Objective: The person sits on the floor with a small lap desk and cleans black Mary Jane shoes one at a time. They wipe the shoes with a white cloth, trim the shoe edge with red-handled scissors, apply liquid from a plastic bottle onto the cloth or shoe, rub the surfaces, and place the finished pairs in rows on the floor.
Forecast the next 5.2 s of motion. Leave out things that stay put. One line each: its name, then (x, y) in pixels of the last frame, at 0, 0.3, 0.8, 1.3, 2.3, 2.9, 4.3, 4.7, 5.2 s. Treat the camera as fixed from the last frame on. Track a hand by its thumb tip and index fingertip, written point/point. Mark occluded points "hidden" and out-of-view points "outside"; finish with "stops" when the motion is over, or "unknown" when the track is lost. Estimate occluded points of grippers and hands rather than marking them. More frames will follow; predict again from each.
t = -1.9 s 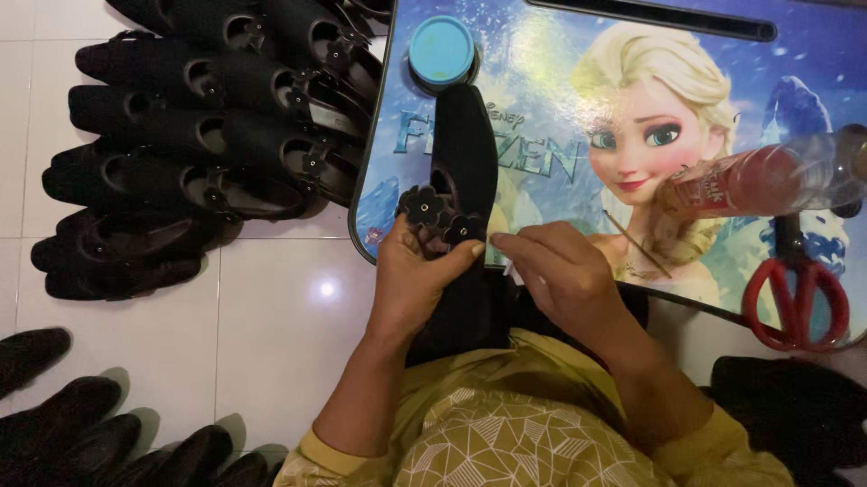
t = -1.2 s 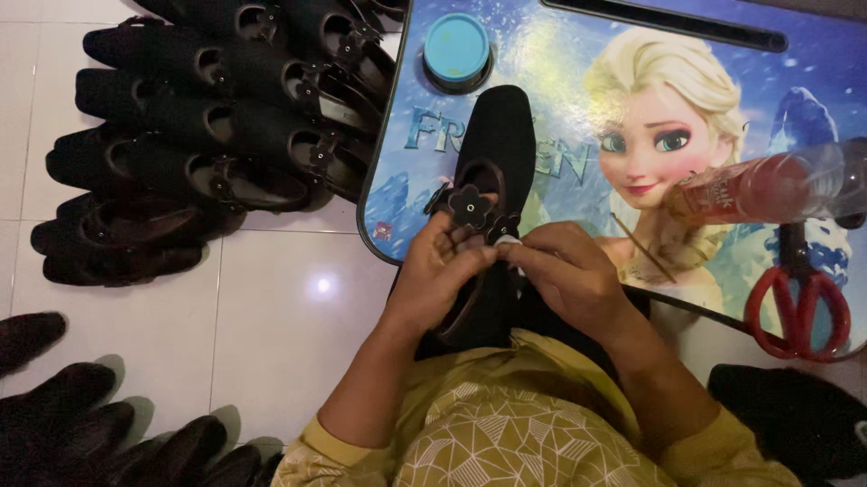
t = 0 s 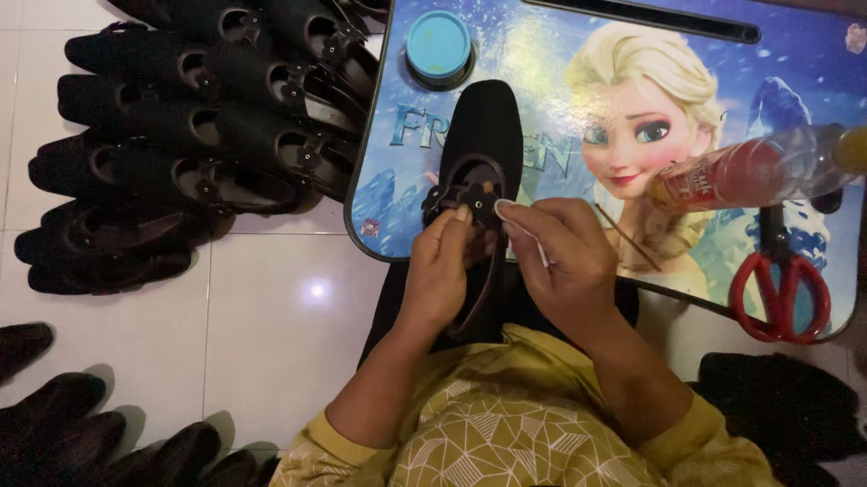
black Mary Jane shoe with flower strap: (478, 193) (480, 196) (486, 200) (502, 195) (507, 198) (505, 198) (523, 213) (536, 215) (526, 212)
small white cloth: (520, 226) (504, 254) (528, 266) (553, 273) (521, 239) (509, 246) (562, 261) (534, 329) (587, 323)
left hand: (463, 213)/(480, 236) (473, 216)/(485, 242) (479, 217)/(490, 244) (413, 231)/(421, 242) (444, 266)/(489, 260) (443, 269)/(484, 275) (455, 281)/(464, 307) (496, 289)/(499, 255) (463, 268)/(515, 267)
right hand: (512, 229)/(508, 206) (504, 264)/(492, 242) (515, 265)/(511, 247) (555, 261)/(555, 242) (464, 350)/(471, 268) (459, 335)/(469, 259) (570, 262)/(572, 250) (537, 315)/(541, 302) (610, 314)/(617, 305)

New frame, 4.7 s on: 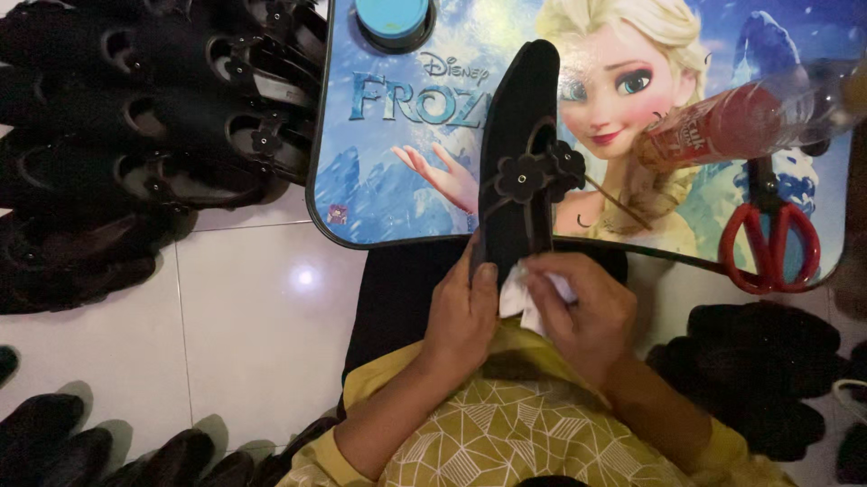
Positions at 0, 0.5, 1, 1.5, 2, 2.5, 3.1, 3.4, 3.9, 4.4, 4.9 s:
black Mary Jane shoe with flower strap: (522, 176) (510, 174) (526, 170) (534, 176) (515, 190) (500, 323) (520, 332) (518, 326) (517, 324) (456, 316) (474, 328)
small white cloth: (528, 296) (584, 286) (546, 290) (554, 286) (525, 284) (554, 346) (535, 334) (540, 304) (558, 307) (579, 308) (482, 283)
left hand: (486, 259)/(485, 222) (449, 240)/(503, 234) (483, 248)/(505, 248) (500, 266)/(494, 227) (494, 298)/(491, 246) (518, 356)/(497, 248) (549, 357)/(559, 274) (549, 348)/(556, 267) (542, 346)/(546, 264) (403, 276)/(422, 206) (420, 218)/(471, 215)
right hand: (530, 282)/(534, 268) (607, 273)/(615, 263) (542, 291)/(542, 288) (556, 270)/(555, 258) (535, 296)/(535, 289) (551, 351)/(555, 350) (549, 326)/(550, 319) (548, 301)/(554, 293) (560, 307)/(559, 304) (588, 272)/(593, 261) (505, 289)/(501, 279)

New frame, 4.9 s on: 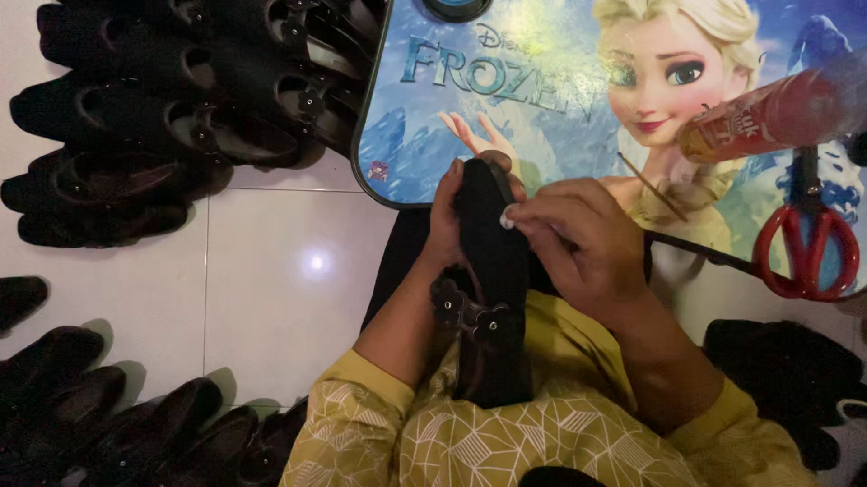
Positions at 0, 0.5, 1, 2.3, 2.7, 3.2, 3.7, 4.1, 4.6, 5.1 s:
black Mary Jane shoe with flower strap: (490, 281) (501, 286) (487, 278) (485, 286) (517, 255) (610, 329) (570, 273) (569, 248) (450, 154) (462, 131)
small white cloth: (509, 218) (592, 343) (553, 394) (524, 343) (564, 377) (646, 475) (658, 375) (682, 365) outside outside
plastic bottle with red label and yellow cap: (786, 111) (786, 111) (786, 111) (786, 111) (786, 111) (786, 111) (786, 111) (786, 111) (786, 111) (802, 97)
left hand: (452, 162)/(502, 164) (464, 164)/(516, 167) (474, 170)/(496, 165) (482, 177)/(492, 171) (471, 155)/(479, 150) (581, 253)/(583, 216) (551, 230)/(530, 184) (531, 205)/(508, 160) (360, 169)/(334, 140) (403, 157)/(367, 140)
right hand: (531, 227)/(529, 214) (595, 332)/(595, 319) (572, 398)/(560, 389) (519, 355)/(518, 332) (566, 395)/(557, 352) (629, 474)/(637, 446) (638, 375)/(647, 349) (715, 338)/(697, 311) outside outside

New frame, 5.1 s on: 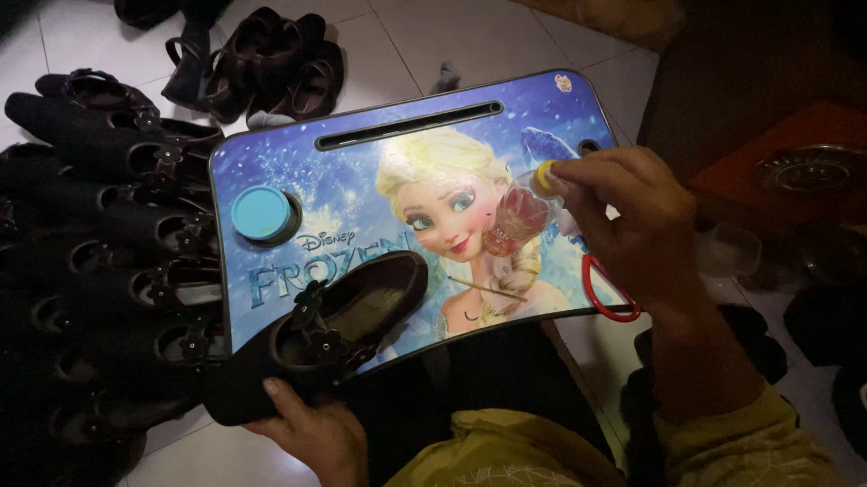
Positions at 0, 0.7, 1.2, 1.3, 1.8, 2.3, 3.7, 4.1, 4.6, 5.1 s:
black Mary Jane shoe with flower strap: (318, 334) (365, 335) (366, 334) (368, 333) (368, 323) stops
small white cloth: (596, 210) (618, 234) (574, 226) (573, 230) (531, 251) (407, 341) (381, 350) (390, 331) (383, 347) (377, 354)
plastic bottle with red label and yellow cap: (523, 216) (572, 204) (544, 197) (542, 199) (534, 208) (526, 223) stops
left hand: (271, 387)/(240, 382) (333, 441)/(329, 425) (371, 365)/(311, 319) (373, 356)/(311, 314) (367, 344)/(313, 305) (370, 347)/(318, 305) (364, 341)/(315, 303) stops
right hand: (559, 181)/(562, 164) (623, 185)/(609, 187) (562, 193)/(552, 186) (557, 204)/(548, 196) (520, 255)/(516, 237) (401, 335)/(393, 323) (392, 359)/(376, 351) (400, 340)/(387, 330) (395, 358)/(379, 347) (396, 371)/(371, 359)

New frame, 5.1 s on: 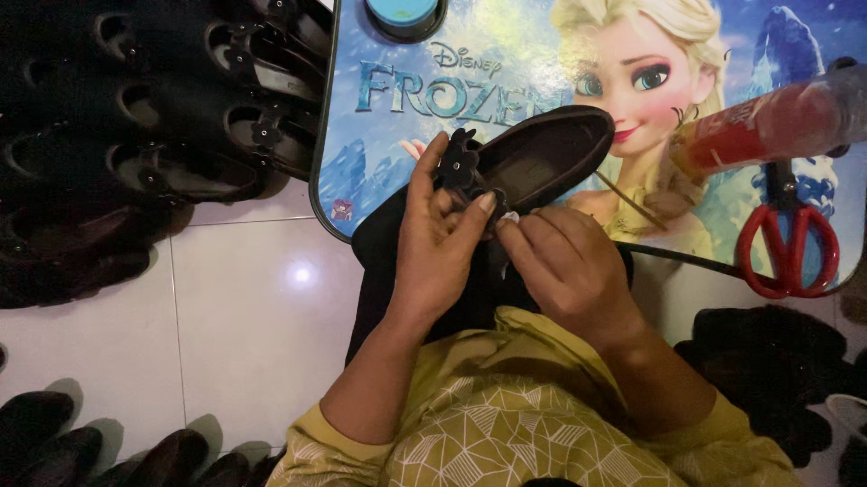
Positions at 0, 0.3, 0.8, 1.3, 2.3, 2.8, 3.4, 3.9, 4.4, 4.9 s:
black Mary Jane shoe with flower strap: (496, 180) (496, 179) (493, 184) (498, 192) (567, 380) outside outside outside outside hidden
small white cloth: (509, 219) (542, 198) (545, 223) (571, 242) outside outside outside outside outside (596, 372)
left hand: (486, 202)/(441, 136) (485, 202)/(439, 137) (496, 220)/(432, 138) (481, 226)/(395, 121) (538, 449)/(549, 304) (659, 417)/(697, 326) (621, 290)/(629, 264) (617, 291)/(614, 275) (586, 314)/(604, 287) (254, 417)/(224, 407)
right hand: (520, 247)/(505, 222) (547, 215)/(546, 196) (558, 220)/(558, 205) (592, 229)/(602, 217) (611, 478)/(612, 454) outside outside outside outside (628, 330)/(612, 336)

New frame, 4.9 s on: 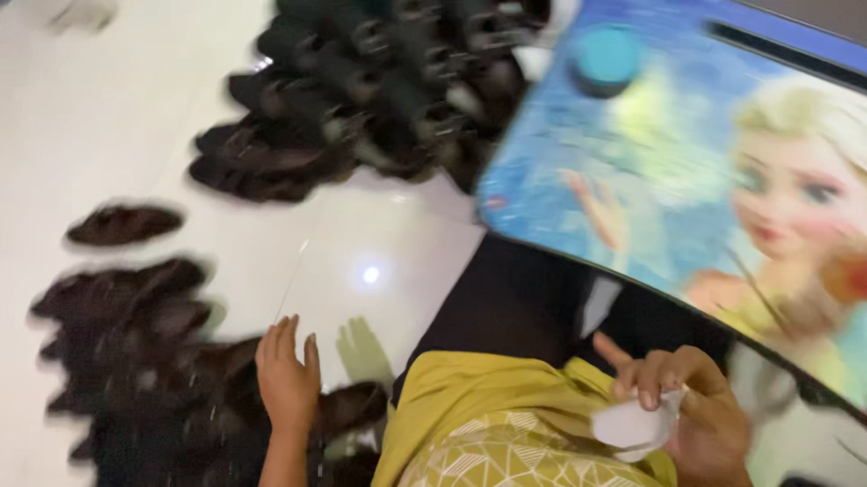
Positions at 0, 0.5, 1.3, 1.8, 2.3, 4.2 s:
small white cloth: (637, 423) (560, 326) (540, 363) (671, 353) outside outside
plastic bottle with red label and yellow cap: (847, 271) (847, 271) (847, 271) (847, 271) (847, 271) outside
black Mary Jane shoe with flower strap: (325, 409) (298, 405) (304, 356) (516, 158) (630, 158) (624, 154)
left hand: (310, 334)/(294, 314) (304, 359)/(271, 357) (288, 350)/(290, 355) (491, 192)/(540, 168) (594, 199)/(633, 186) unknown
right hand: (688, 394)/(667, 395) (558, 315)/(544, 312) (529, 350)/(522, 343) (697, 347)/(684, 324) outside outside

